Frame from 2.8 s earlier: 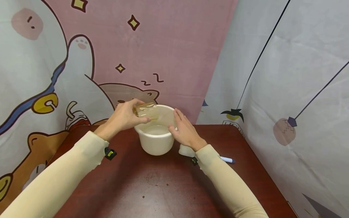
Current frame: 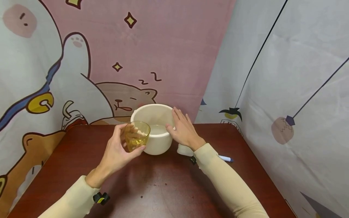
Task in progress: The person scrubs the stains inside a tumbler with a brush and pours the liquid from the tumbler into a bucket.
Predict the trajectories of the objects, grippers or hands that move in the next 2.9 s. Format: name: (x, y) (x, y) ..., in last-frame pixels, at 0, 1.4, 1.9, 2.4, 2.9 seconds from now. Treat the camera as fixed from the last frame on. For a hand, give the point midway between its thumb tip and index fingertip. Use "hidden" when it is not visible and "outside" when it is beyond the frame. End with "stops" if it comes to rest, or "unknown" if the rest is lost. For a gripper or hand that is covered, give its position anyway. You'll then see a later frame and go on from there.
amber glass tumbler: (136, 136) (138, 158) (138, 160) stops
left hand: (141, 137) (143, 159) (143, 161) stops

